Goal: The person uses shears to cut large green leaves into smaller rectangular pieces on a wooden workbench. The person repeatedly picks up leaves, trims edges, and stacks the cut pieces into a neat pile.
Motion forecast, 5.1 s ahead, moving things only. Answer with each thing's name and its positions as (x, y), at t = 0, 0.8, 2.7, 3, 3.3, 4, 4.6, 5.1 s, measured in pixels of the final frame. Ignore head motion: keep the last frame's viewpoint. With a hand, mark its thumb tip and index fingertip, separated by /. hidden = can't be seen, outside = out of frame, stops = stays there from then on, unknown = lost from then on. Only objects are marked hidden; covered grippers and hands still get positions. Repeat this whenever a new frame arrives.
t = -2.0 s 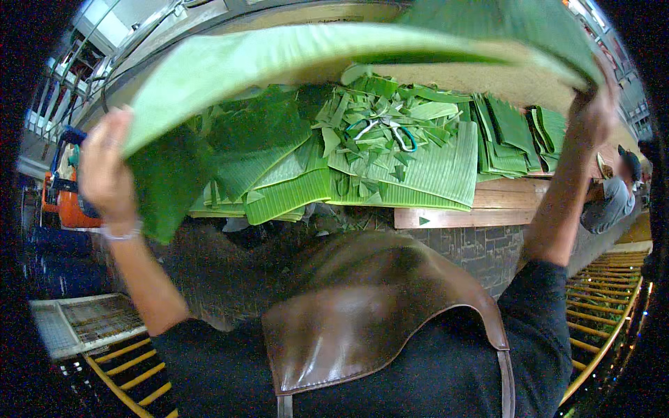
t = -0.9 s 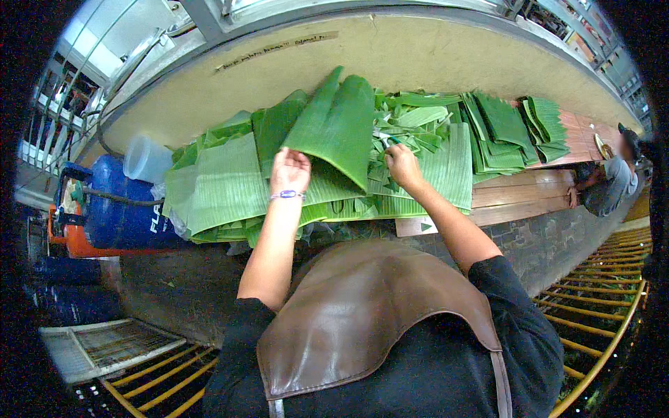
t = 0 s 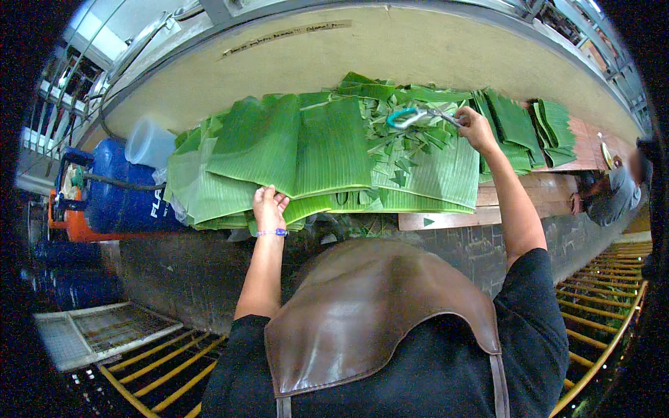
teal-handled shears: (423, 116) (426, 223) (392, 206) (398, 202) (418, 202) (423, 225) (406, 229) (394, 221)
large dark green banana leaf: (291, 144) (294, 145) (306, 146) (308, 140) (308, 135) (339, 138) stops
left hand: (271, 185)/(269, 186) (313, 179)/(331, 162) (336, 182)/(344, 167) (336, 178)/(343, 166) (305, 136)/(314, 123) (371, 186)/(379, 174) (376, 185)/(379, 174) (381, 181)/(383, 173)
right hand: (458, 127)/(456, 117) (429, 226)/(423, 205) (373, 196)/(380, 197) (375, 193)/(382, 198) (402, 194)/(402, 199) (408, 226)/(407, 226) (398, 222)/(390, 231) (390, 216)/(386, 224)

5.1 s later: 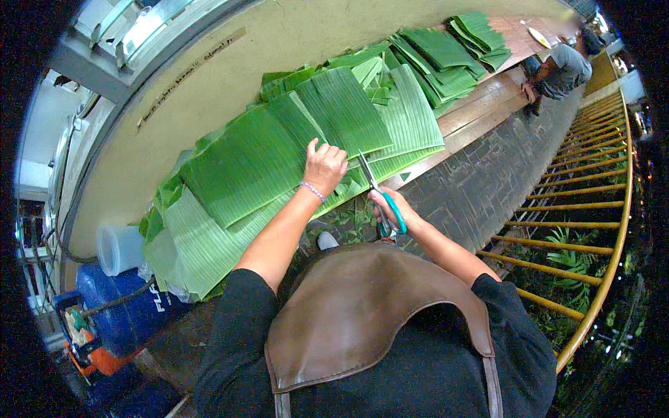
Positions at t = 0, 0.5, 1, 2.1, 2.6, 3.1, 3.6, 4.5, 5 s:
teal-handled shears: (380, 196) (380, 194) (401, 141) (434, 138) (388, 182) (374, 178) (383, 171) (379, 166) (382, 178)
large dark green banana leaf: (284, 141) (278, 140) (251, 157) (263, 152) (269, 151) (268, 152) (256, 161) (280, 150) (278, 155)
rectangular dark leaf piece: hidden hidden (363, 102) (393, 91) stops
narrow dark leaf strip: hidden hidden (314, 112) (353, 94) stops
left hand: (345, 164)/(344, 156) (345, 162)/(343, 160) (288, 127)/(286, 127) (344, 153)/(342, 132) (323, 162)/(326, 153) (324, 167)/(327, 158) (317, 155)/(320, 149) (331, 166)/(333, 147) (318, 174)/(319, 164)
right hand: (372, 192)/(372, 201) (375, 187)/(371, 194) (399, 127)/(391, 135) (433, 128)/(424, 133) (385, 182)/(383, 188) (367, 170)/(365, 180) (373, 163)/(375, 173) (368, 154)/(366, 164) (379, 179)/(382, 189)

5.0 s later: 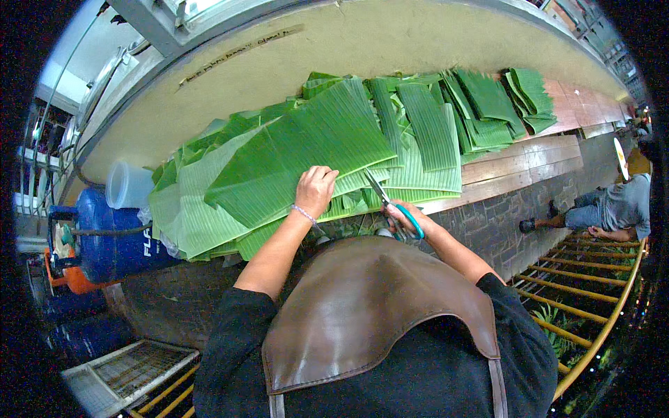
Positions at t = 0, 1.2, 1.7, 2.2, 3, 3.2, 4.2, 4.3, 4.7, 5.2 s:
teal-handled shears: (391, 206) (386, 211) (384, 210) (400, 173) (458, 168) (436, 177) (372, 202) (368, 201) (371, 203) (376, 180)
large dark green banana leaf: (301, 153) (303, 150) (303, 151) (270, 174) (289, 158) (289, 156) (289, 159) (290, 158) (290, 158) (285, 163)
rectangular dark leaf piece: hidden hidden hidden (359, 135) (427, 127) stops
left hand: (332, 183)/(336, 174) (330, 184)/(333, 177) (329, 184)/(333, 176) (300, 167)/(300, 165) (329, 190)/(331, 170) (316, 192)/(315, 178) (313, 188)/(311, 190) (314, 188)/(311, 189) (312, 189)/(310, 189) (302, 183)/(301, 182)
right hand: (387, 206)/(388, 216) (380, 206)/(381, 216) (377, 204)/(374, 213) (394, 169)/(389, 172) (448, 160)/(455, 160) (426, 180)/(426, 176) (364, 203)/(371, 211) (359, 201)/(367, 209) (366, 201)/(366, 208) (379, 163)/(362, 174)

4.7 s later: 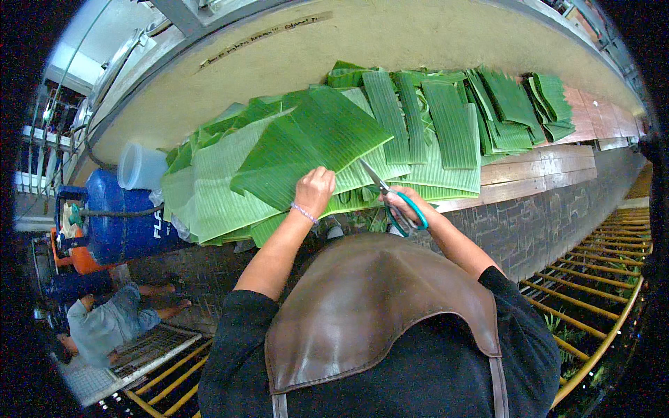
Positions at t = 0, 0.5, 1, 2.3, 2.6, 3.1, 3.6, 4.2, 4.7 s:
teal-handled shears: (391, 196) (397, 174) (401, 170) (471, 168) (419, 181) (413, 112) (479, 71) (432, 165) (442, 169)
large dark green banana leaf: (309, 146) (305, 151) (314, 156) (275, 129) (275, 129) (275, 129) (275, 129) hidden hidden
long pale green banana leaf: (225, 193) (225, 193) (225, 193) (225, 193) (282, 185) (258, 154) (224, 92) (284, 144) (299, 144)
left hand: (332, 179)/(330, 179) (323, 172)/(322, 171) (338, 181)/(337, 180) (334, 192)/(338, 168) (331, 182)/(336, 169) (236, 179)/(241, 167) (115, 199)/(110, 180) (225, 200)/(217, 172) (379, 180)/(383, 183)
right hand: (386, 194)/(385, 202) (401, 157)/(384, 167) (408, 153)/(389, 161) (461, 167)/(463, 164) (422, 176)/(406, 176) (422, 85)/(387, 102) (516, 70)/(449, 44) (429, 154)/(423, 157) (439, 159)/(431, 158)

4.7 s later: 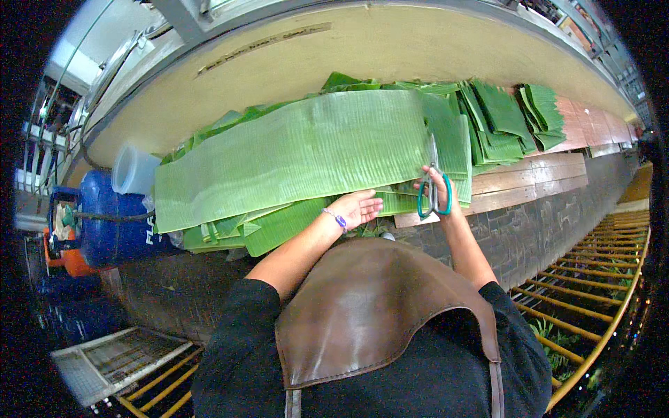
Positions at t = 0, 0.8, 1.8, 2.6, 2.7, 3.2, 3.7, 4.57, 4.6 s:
teal-handled shears: (434, 180) (417, 221) (418, 222) (456, 168) (473, 162) (517, 158) (444, 179) (413, 223) (413, 224)
long pale green banana leaf: (295, 155) (312, 150) (312, 154) (293, 157) (285, 155) (283, 155) (298, 154) (312, 156) (312, 156)
rectangular leaf piece with pale underside: hidden hidden hidden (423, 123) (433, 114) (487, 121) (447, 128) (449, 138) (449, 138)
left hand: (372, 191)/(375, 193) (370, 175)/(370, 179) (367, 178)/(368, 182) (359, 179)/(362, 180) (351, 175)/(353, 176) (342, 182)/(341, 184) (352, 182)/(354, 187) (369, 180)/(371, 183) (370, 180)/(372, 183)
right hand: (432, 170)/(424, 169) (408, 223)/(409, 224) (410, 220)/(407, 224) (452, 162)/(447, 161) (465, 153)/(466, 151) (506, 151)/(517, 148) (436, 184)/(447, 172) (403, 225)/(405, 230) (403, 223)/(405, 229)

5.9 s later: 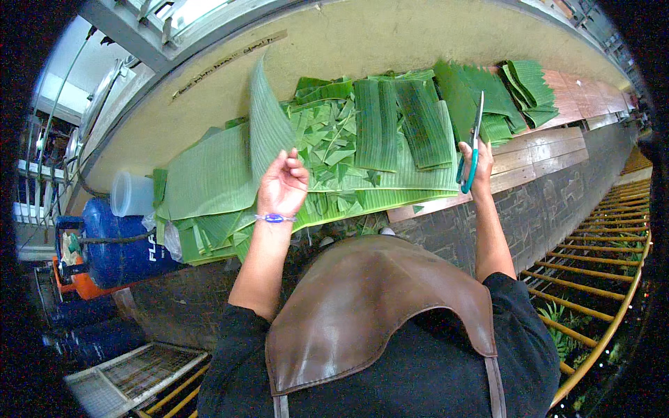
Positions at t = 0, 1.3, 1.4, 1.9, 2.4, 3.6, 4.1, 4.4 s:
teal-handled shears: (473, 146) (394, 214) (390, 213) (389, 214) (408, 178) (426, 196) (387, 211) (382, 213)
long pale green banana leaf: (235, 162) (284, 158) (283, 158) (283, 163) (264, 168) (282, 155) (285, 153) (288, 154)
rectangular leaf piece with pale underside: (458, 102) (422, 126) (422, 126) (422, 126) (422, 126) hidden hidden hidden
rectangular leaf piece with pale underside: hidden hidden hidden hidden (385, 129) (428, 127) stops
left hand: (279, 154)/(287, 150) (347, 173)/(347, 176) (347, 174)/(348, 176) (352, 174)/(353, 177) (346, 179)/(349, 181) (333, 174)/(334, 178) (341, 172)/(341, 175) (344, 173)/(344, 176)
right hand: (458, 145)/(468, 137) (385, 215)/(386, 219) (380, 214)/(382, 217) (379, 215)/(380, 217) (406, 169)/(397, 167) (416, 202)/(415, 191) (378, 213)/(381, 218) (371, 212)/(373, 214)

